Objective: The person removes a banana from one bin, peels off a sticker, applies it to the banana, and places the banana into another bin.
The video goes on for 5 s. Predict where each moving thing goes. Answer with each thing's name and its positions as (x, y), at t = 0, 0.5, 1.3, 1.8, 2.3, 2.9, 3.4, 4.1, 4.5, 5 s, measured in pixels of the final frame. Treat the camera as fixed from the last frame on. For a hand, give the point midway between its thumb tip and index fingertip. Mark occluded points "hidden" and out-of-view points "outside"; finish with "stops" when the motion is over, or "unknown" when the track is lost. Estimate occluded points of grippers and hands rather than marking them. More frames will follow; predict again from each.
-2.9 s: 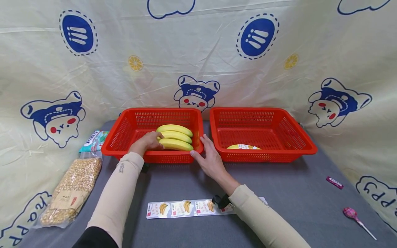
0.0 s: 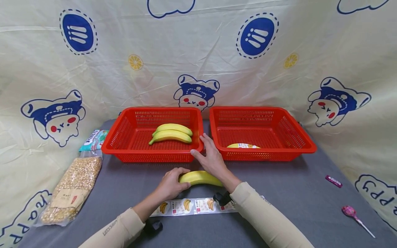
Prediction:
white banana label sticker: hidden hidden hidden (229, 203) (229, 203) (229, 203) (229, 203) (228, 204) (229, 203) (235, 197)
left hand: (196, 177) (204, 179) (202, 174) (215, 194) (217, 203) stops
right hand: (203, 143) (203, 143) (206, 146) (227, 173) (238, 197) (237, 200) (237, 201) (239, 201) (241, 202) (241, 194)

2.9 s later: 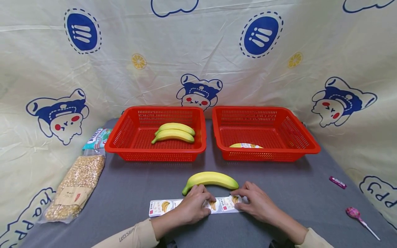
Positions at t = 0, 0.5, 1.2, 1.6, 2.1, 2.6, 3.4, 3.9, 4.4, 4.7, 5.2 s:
white banana label sticker: (231, 203) (231, 203) (231, 204) (231, 203) (238, 197) (222, 189) (214, 187) (212, 184) (214, 180) (216, 176) (214, 176)
left hand: (219, 205) (220, 205) (219, 205) (220, 205) (220, 205) (223, 187) (212, 188) (212, 184) (214, 177) stops
right hand: (239, 200) (240, 201) (242, 201) (243, 202) (244, 194) (231, 187) (226, 186) (225, 187) (226, 181) (227, 177) (226, 177)

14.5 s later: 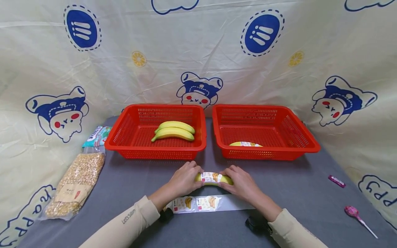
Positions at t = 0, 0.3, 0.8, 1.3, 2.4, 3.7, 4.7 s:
yellow banana: (208, 178) (207, 178) (202, 178) (203, 178) (203, 178) (247, 124) (250, 141)
white banana label sticker: (211, 177) (211, 177) (205, 177) (206, 177) (205, 177) (247, 122) (254, 140)
left hand: (210, 177) (204, 178) (197, 179) (196, 179) (196, 179) (236, 126) (243, 141)
right hand: (226, 179) (225, 180) (220, 179) (244, 164) (271, 148) stops

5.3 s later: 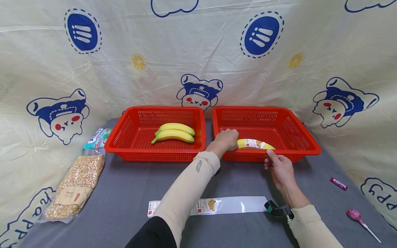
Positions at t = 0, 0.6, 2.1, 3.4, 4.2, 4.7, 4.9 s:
left hand: (243, 144) (242, 136) (172, 116) (172, 119) (176, 135) (176, 135) (176, 127)
right hand: (271, 152) (272, 152) (212, 146) (206, 144) (207, 145) unknown

